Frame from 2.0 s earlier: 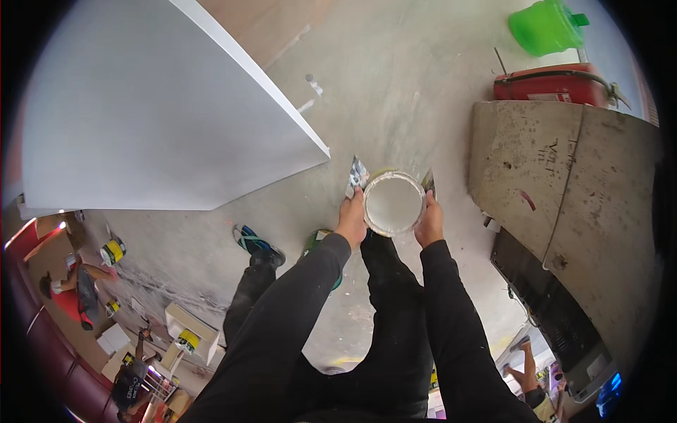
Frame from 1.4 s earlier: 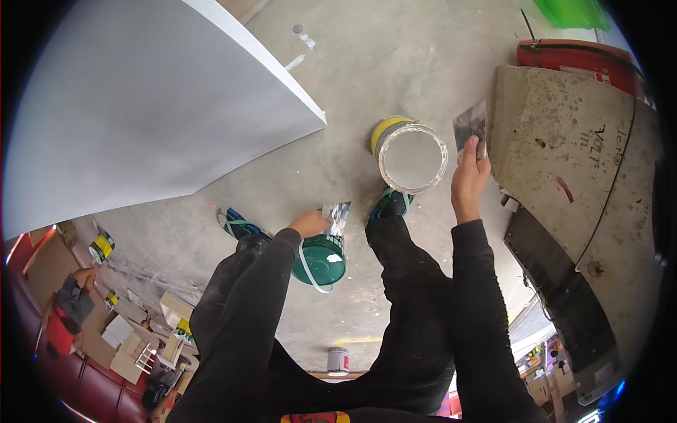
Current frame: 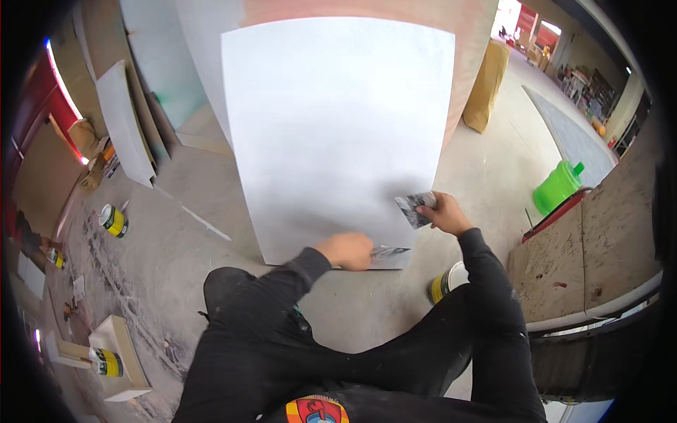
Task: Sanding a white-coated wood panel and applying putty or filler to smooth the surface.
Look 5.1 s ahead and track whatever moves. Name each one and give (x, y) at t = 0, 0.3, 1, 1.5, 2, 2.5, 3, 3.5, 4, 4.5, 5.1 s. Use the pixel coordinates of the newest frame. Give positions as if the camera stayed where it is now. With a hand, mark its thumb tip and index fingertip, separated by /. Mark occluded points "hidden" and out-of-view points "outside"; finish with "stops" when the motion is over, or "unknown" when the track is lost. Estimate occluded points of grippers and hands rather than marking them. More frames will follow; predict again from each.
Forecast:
putty-stained metal scraper: (388, 254) (293, 155) (226, 167) (207, 170) (198, 166) (189, 173) (197, 173) (203, 167) (204, 166) (199, 172) (202, 173)
dark metal scraper: (416, 208) (383, 192) (326, 228) (303, 233) (292, 223) (259, 196) (276, 232) (318, 157) (379, 62) (322, 93) (291, 74)
left hand: (372, 260)/(359, 257) (277, 177)/(268, 183) (221, 170)/(233, 169) (204, 173)/(217, 169) (197, 169)/(209, 166) (189, 173)/(200, 170) (196, 171)/(208, 168) (204, 168)/(217, 165) (203, 169)/(216, 168) (202, 173)/(214, 173) (202, 176)/(212, 176)
right hand: (420, 209)/(425, 205) (387, 194)/(394, 181) (334, 231)/(333, 228) (306, 234)/(308, 233) (299, 222)/(300, 220) (263, 197)/(267, 195) (281, 233)/(282, 231) (301, 247)/(305, 248) (381, 58)/(391, 66) (324, 94)/(338, 95) (292, 73)/(309, 69)

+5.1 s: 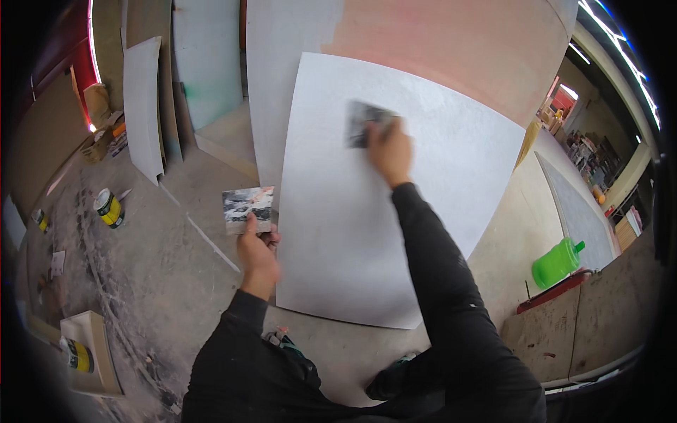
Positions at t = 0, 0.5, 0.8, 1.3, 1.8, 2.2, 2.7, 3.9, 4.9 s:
putty-stained metal scraper: (249, 209) (251, 208) (252, 204) (249, 202) (257, 196) (260, 196) (249, 197) (251, 195) (250, 187)
dark metal scraper: (370, 125) (334, 77) (312, 123) (529, 141) (341, 206) (368, 184) (432, 120) (471, 122) (416, 210)
left hand: (249, 214)/(260, 216) (251, 211)/(266, 213) (255, 207)/(269, 208) (249, 206)/(263, 208) (257, 200)/(270, 205) (260, 200)/(274, 203) (250, 199)/(262, 205) (249, 198)/(262, 203) (249, 192)/(261, 197)
right hand: (374, 126)/(389, 125) (345, 70)/(364, 67) (317, 121)/(325, 111) (526, 136)/(530, 143) (343, 219)/(337, 197) (374, 194)/(376, 171) (429, 134)/(446, 115) (462, 132)/(481, 122) (407, 228)/(432, 208)

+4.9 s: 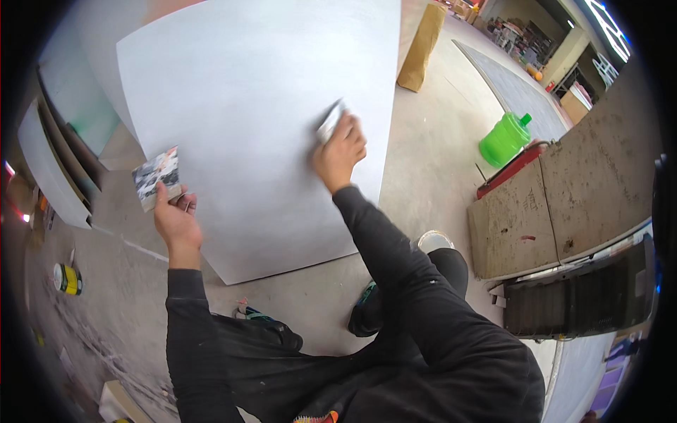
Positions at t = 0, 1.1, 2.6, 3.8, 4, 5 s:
putty-stained metal scraper: (158, 178) (110, 210) (137, 237) (179, 224) hidden hidden
dark metal scraper: (333, 122) (320, 179) (276, 272) (334, 246) (328, 247) (302, 249)
left hand: (158, 184)/(172, 182) (106, 216)/(120, 214) (133, 249)/(147, 249) (161, 204)/(175, 204) (150, 208)/(164, 207) (147, 207)/(162, 206)
right hand: (331, 144)/(349, 113) (301, 183)/(333, 174) (283, 277)/(274, 265) (333, 248)/(335, 247) (328, 248)/(331, 247) (301, 248)/(307, 246)

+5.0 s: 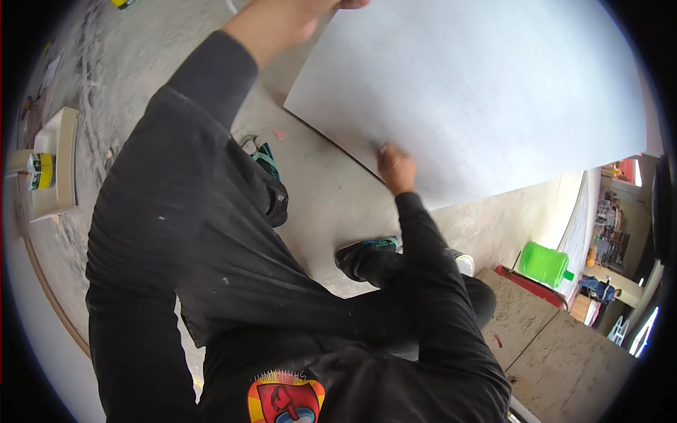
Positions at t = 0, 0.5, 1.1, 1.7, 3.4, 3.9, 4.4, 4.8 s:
dark metal scraper: (381, 150) (441, 80) (549, 116) (409, 121) (486, 107) (433, 188) (422, 191) (425, 158)
right hand: (381, 149)/(387, 153) (444, 89)/(450, 93) (551, 117)/(547, 121) (394, 139)/(400, 111) (471, 114)/(502, 114) (450, 179)/(440, 192) (433, 189)/(428, 196) (430, 153)/(429, 171)

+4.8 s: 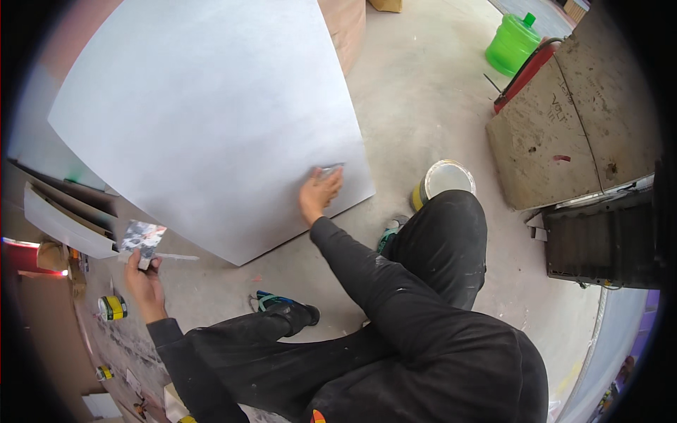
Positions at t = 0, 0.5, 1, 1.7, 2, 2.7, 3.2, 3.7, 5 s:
putty-stained metal scraper: (142, 243) (150, 230) (147, 237) (139, 238) (145, 234) (148, 233) (148, 237) (146, 236) (144, 233)
dark metal scraper: (330, 172) (278, 206) (165, 125) (249, 226) (116, 147) (69, 119) outside (138, 84) (197, 205)
left hand: (136, 247)/(139, 241) (144, 240)/(145, 230) (144, 245)/(145, 235) (138, 242)/(139, 231) (143, 241)/(143, 230) (146, 241)/(147, 229) (145, 248)/(147, 234) (143, 245)/(143, 233) (141, 245)/(140, 233)
right hand: (325, 168)/(349, 169) (286, 216)/(274, 194) (178, 129)/(158, 114) (263, 231)/(241, 228) (124, 151)/(105, 146) (78, 129)/(64, 118) (145, 11)/outside (145, 82)/(131, 62) (203, 208)/(181, 204)

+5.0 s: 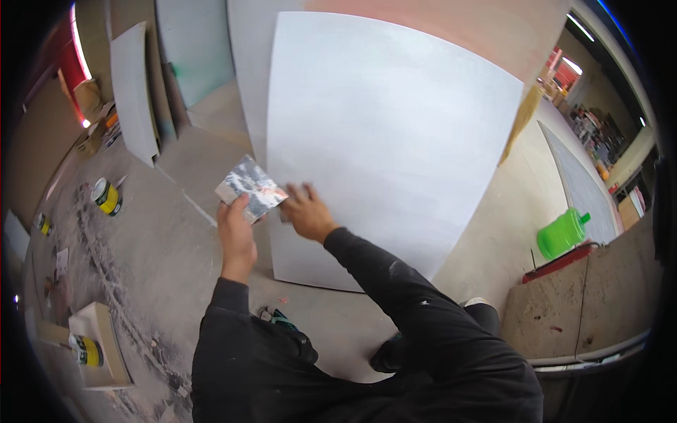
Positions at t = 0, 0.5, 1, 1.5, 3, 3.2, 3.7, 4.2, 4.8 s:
putty-stained metal scraper: (251, 189) (252, 192) (245, 191) (275, 192) (372, 187) (288, 205) (337, 176) (291, 263) (344, 257)
dark metal scraper: (291, 206) (391, 110) (353, 214) (531, 215) (491, 236) (500, 239) (496, 236) (496, 234) (494, 230)
left hand: (241, 196)/(242, 185) (238, 198)/(238, 188) (234, 187)/(239, 182) (269, 195)/(271, 194) (376, 204)/(364, 176) (304, 214)/(276, 203) (345, 196)/(320, 173) (305, 260)/(280, 265) (349, 260)/(322, 260)
right hand: (292, 213)/(278, 193) (379, 114)/(405, 99) (361, 222)/(362, 197) (525, 205)/(531, 207) (504, 231)/(499, 228) (511, 232)/(505, 228) (509, 229)/(505, 225) (508, 225)/(505, 223) (502, 223)/(503, 221)

